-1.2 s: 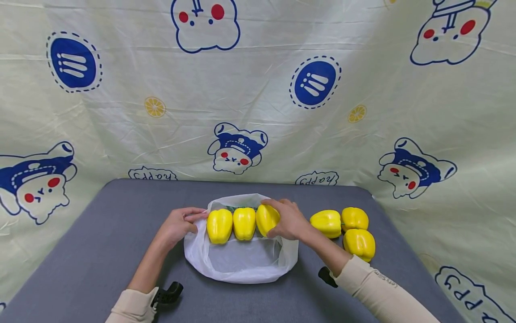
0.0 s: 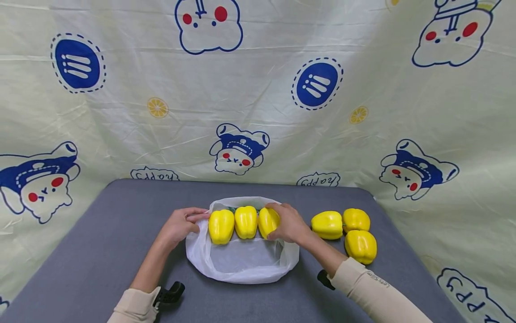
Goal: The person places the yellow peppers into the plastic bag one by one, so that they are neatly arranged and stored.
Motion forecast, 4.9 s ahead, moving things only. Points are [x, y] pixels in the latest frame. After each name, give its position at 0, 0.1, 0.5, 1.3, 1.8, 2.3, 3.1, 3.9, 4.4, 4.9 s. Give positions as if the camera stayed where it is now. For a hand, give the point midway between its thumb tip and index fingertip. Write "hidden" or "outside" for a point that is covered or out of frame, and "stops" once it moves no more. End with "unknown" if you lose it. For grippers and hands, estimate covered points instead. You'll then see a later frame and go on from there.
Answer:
right hand: [275, 221] [275, 221] [275, 222] [273, 221] [272, 221] [273, 220] [285, 211] [299, 209] [313, 210] [328, 215]

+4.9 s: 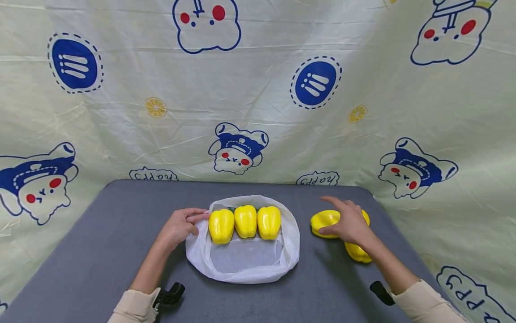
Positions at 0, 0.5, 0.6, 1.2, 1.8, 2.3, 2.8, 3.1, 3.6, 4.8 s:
right hand: [327, 214] [343, 219] [345, 222] [358, 230] [360, 237] [360, 239] [360, 239] [360, 239] [359, 239] [352, 237]

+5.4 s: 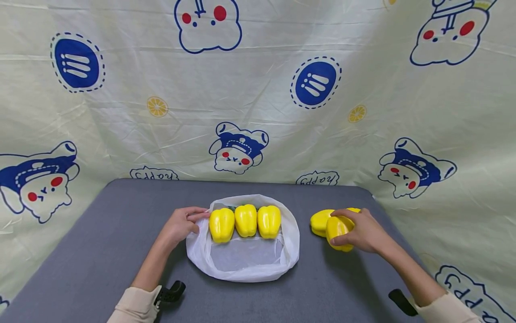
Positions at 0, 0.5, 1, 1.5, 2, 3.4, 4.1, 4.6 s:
yellow bell pepper: [341, 232] [326, 227] [312, 223] [295, 222] [281, 225] [245, 244] [235, 251] [229, 255]
right hand: [338, 228] [326, 222] [311, 219] [295, 218] [282, 222] [246, 240] [235, 249] [229, 252]

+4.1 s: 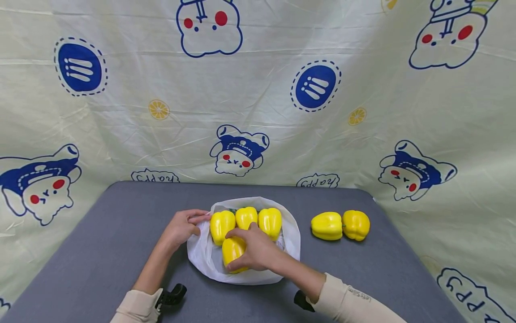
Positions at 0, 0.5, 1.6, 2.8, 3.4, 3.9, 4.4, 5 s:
yellow bell pepper: [235, 254] [230, 257] [225, 256] stops
right hand: [236, 251] [230, 254] [224, 251] [222, 252] [227, 246] [237, 234] [255, 228] [274, 219]

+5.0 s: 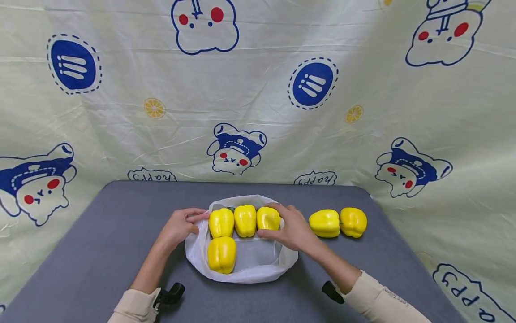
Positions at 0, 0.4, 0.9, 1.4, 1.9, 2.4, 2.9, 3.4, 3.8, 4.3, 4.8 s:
right hand: [272, 217] [288, 212] [307, 210] [321, 212] [327, 213] [328, 217] [328, 218] [327, 219] stops

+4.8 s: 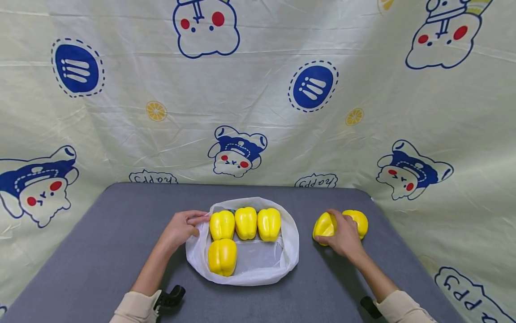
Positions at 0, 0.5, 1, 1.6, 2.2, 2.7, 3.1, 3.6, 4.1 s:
yellow bell pepper: [326, 229] [326, 229] [326, 228] [324, 227] [318, 220] [310, 215] [302, 214] [288, 217] [276, 225]
right hand: [331, 224] [330, 225] [331, 224] [328, 223] [323, 216] [314, 211] [307, 211] [292, 215] [279, 222]

